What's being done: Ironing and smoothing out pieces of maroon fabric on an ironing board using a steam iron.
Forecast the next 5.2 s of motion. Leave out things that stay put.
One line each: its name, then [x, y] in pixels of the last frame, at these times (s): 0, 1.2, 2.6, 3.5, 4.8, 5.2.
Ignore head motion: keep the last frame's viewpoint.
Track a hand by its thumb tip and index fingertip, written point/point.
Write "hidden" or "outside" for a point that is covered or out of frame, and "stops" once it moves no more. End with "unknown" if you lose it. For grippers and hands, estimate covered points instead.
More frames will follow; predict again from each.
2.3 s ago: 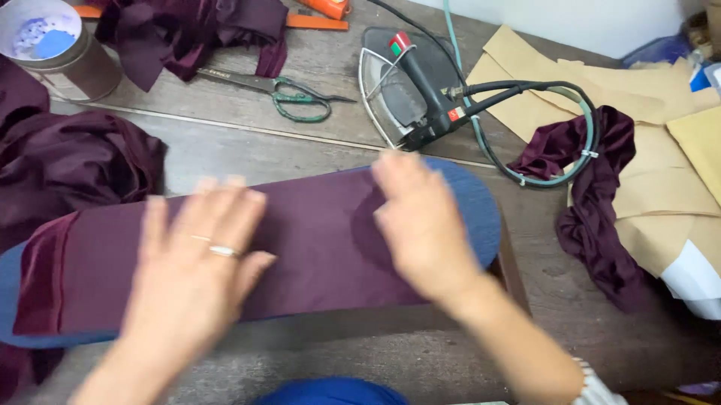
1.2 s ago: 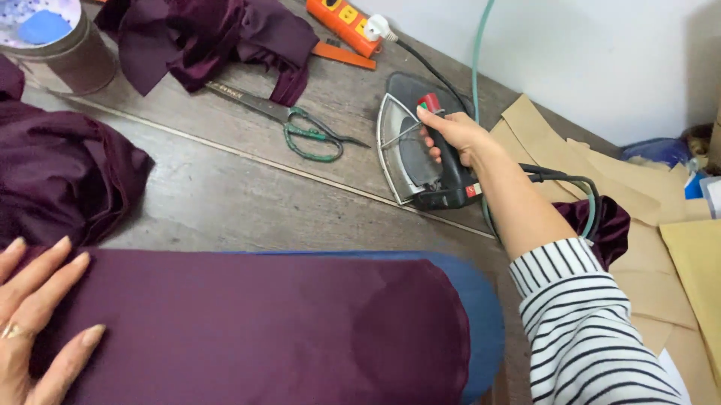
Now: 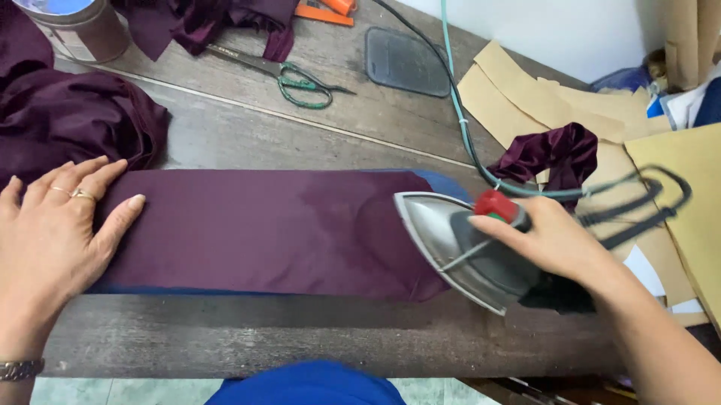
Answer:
steam iron: [490, 253] [432, 272] [408, 86] stops
maroon fabric sleeve piece: [242, 231] [242, 231] [242, 231] [279, 235] [259, 269] [268, 241]
left hand: [140, 202]/[122, 160] [114, 212]/[62, 172] [113, 216]/[57, 173] [53, 222]/[25, 228] unknown
right hand: [472, 218]/[512, 239] [429, 317]/[451, 282] [400, 50]/[417, 63] [437, 226]/[447, 228] [584, 235]/[587, 222] [490, 188]/[489, 180]

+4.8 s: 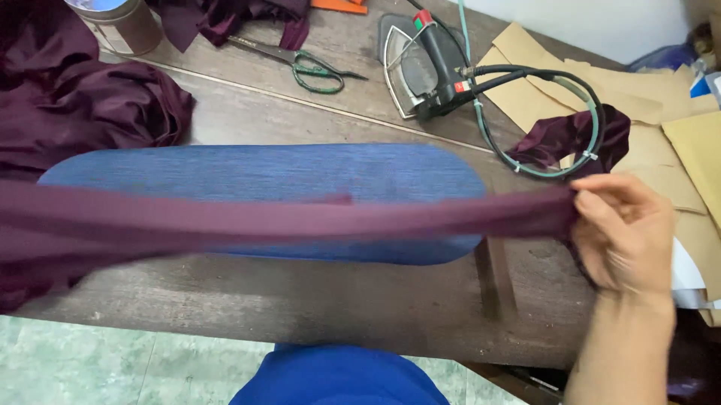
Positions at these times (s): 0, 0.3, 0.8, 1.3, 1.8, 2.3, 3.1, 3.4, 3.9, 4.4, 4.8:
steam iron: [424, 70] [424, 70] [424, 70] [424, 70] [427, 71] [465, 62] [485, 234] [528, 212] [489, 229] [408, 192] [441, 81]
maroon fabric sleeve piece: [259, 223] [277, 207] [286, 202] [265, 207] [271, 217] [269, 201] [266, 203] [264, 203] [270, 208] [273, 208] [274, 196]
right hand: [581, 197]/[585, 184] [495, 162]/[496, 155] [479, 165]/[477, 159] [492, 113]/[484, 115] [427, 39]/[438, 52] [459, 14]/[478, 37] [487, 233]/[505, 237] [530, 196]/[547, 216] [489, 216]/[524, 225] [392, 178]/[430, 183] [420, 24]/[459, 52]

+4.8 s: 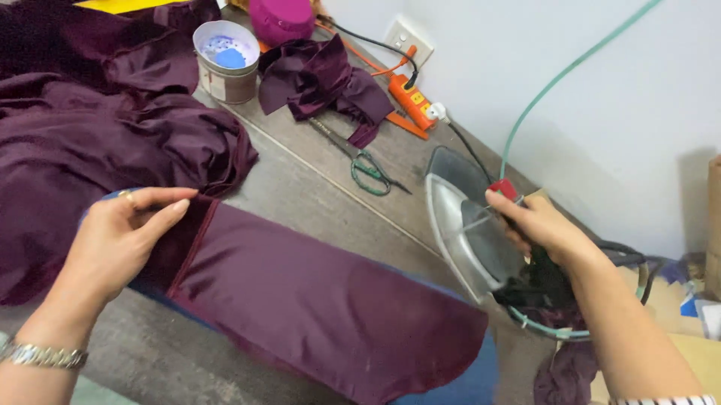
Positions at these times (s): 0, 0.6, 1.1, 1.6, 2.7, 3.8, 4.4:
steam iron: [487, 242] [452, 200] stops
maroon fabric sleeve piece: [304, 298] [295, 295] [300, 297] [311, 236] [349, 288] outside outside
left hand: [186, 207]/[196, 195] [178, 200]/[184, 187] [211, 197]/[212, 181] [75, 201]/[95, 168] [176, 256]/[158, 264] outside outside
right hand: [486, 193]/[513, 230] [455, 172]/[461, 191] [472, 327]/[469, 317] [559, 393]/[553, 383] [497, 321]/[505, 310] [123, 20]/[147, 14] [246, 208]/[255, 187]

